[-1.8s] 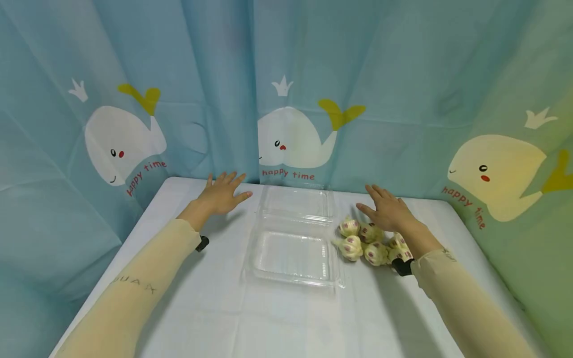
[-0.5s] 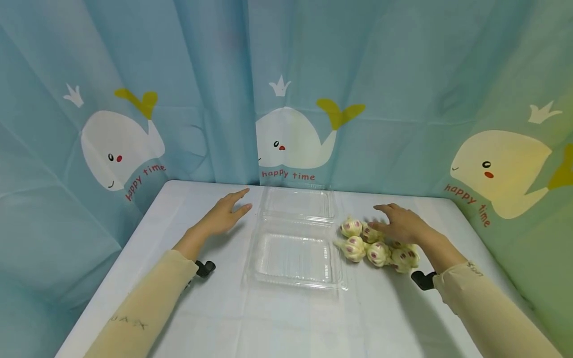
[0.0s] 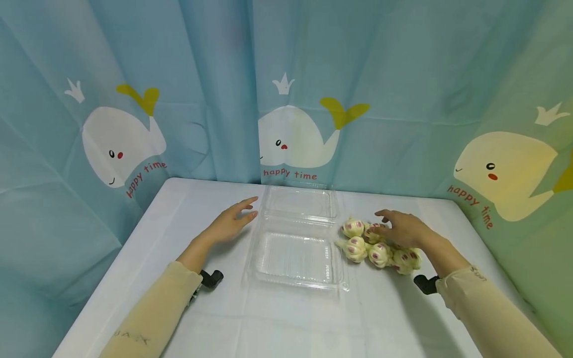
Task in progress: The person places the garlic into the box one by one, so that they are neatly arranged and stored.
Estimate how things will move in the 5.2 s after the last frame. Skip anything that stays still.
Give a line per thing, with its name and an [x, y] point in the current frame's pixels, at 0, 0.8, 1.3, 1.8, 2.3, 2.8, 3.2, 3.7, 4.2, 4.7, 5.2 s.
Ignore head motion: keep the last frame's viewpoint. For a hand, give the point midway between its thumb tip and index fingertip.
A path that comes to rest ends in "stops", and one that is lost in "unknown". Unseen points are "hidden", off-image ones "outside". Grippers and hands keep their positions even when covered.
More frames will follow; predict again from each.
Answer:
garlic bulb: [372, 234] [372, 232] [372, 231] [376, 228] [378, 224] [378, 222] [376, 221] [372, 220] [365, 219] [357, 221] [349, 222]
left hand: [269, 205] [274, 216] stops
right hand: [383, 222] [379, 227] [380, 226] [383, 222] [384, 218] [384, 216] [382, 216] [377, 214] [372, 215] [364, 217] [356, 217]

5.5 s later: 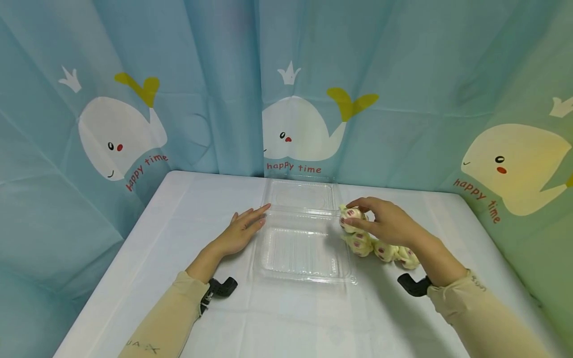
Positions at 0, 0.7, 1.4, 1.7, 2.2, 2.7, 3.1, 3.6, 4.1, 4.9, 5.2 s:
garlic bulb: [352, 220] [342, 224] [335, 231] [332, 234] [331, 237] stops
right hand: [357, 214] [348, 220] [340, 230] [338, 234] [337, 236] [335, 238] [335, 236] [336, 232] [340, 227] [363, 216] [370, 213]

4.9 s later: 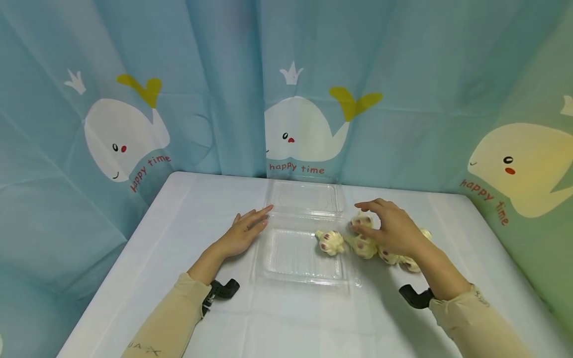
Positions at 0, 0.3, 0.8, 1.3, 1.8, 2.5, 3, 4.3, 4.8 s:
garlic bulb: [425, 235] [425, 235] [425, 235] [425, 235] [425, 235] [425, 235] [417, 235] [420, 228] [416, 225]
right hand: [367, 217] [374, 215] [388, 216] [403, 219] [419, 222] [425, 230] [428, 232] [429, 225] [425, 221]

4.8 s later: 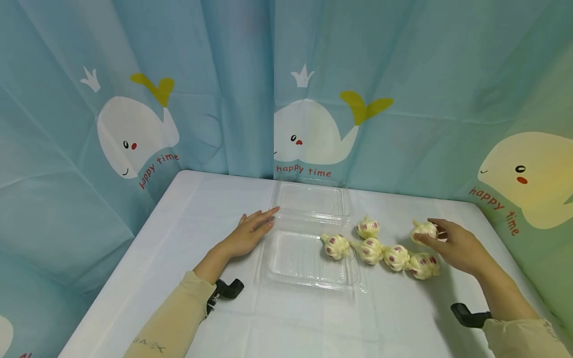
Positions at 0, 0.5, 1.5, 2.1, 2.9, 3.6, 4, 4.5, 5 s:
garlic bulb: [424, 232] [418, 230] [399, 229] [386, 229] [373, 230] [358, 234] [351, 237] [343, 243] [337, 249]
right hand: [433, 227] [426, 225] [408, 225] [393, 225] [381, 228] [366, 230] [360, 232] [352, 241] [345, 248]

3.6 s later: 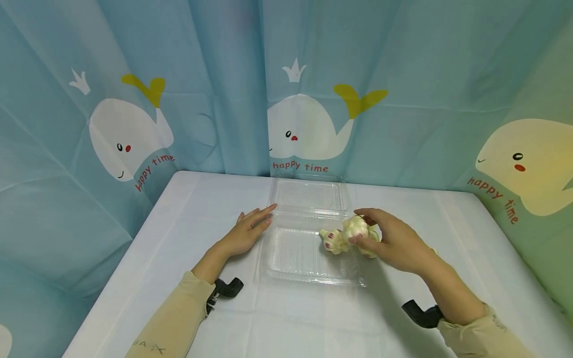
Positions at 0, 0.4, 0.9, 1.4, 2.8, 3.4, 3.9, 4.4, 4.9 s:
garlic bulb: [355, 229] [348, 232] [340, 238] [334, 245] [328, 261] stops
right hand: [364, 225] [358, 227] [350, 236] [343, 243] [338, 260] [335, 260] [333, 258] [335, 257] [345, 250]

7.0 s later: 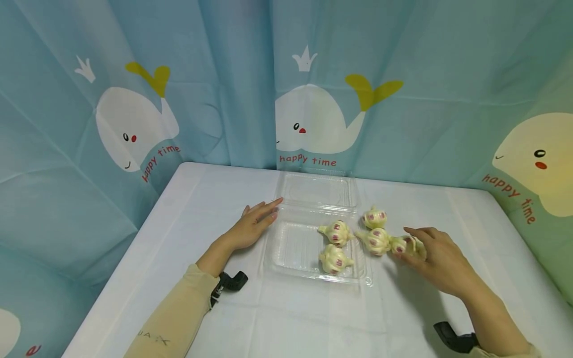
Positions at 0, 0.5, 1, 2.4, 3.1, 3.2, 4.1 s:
garlic bulb: [402, 247] [401, 247] [401, 245] [408, 235] [402, 232] [400, 232] [377, 237]
right hand: [411, 241] [409, 244] [409, 245] [418, 234] [411, 231] [409, 231] [386, 236]

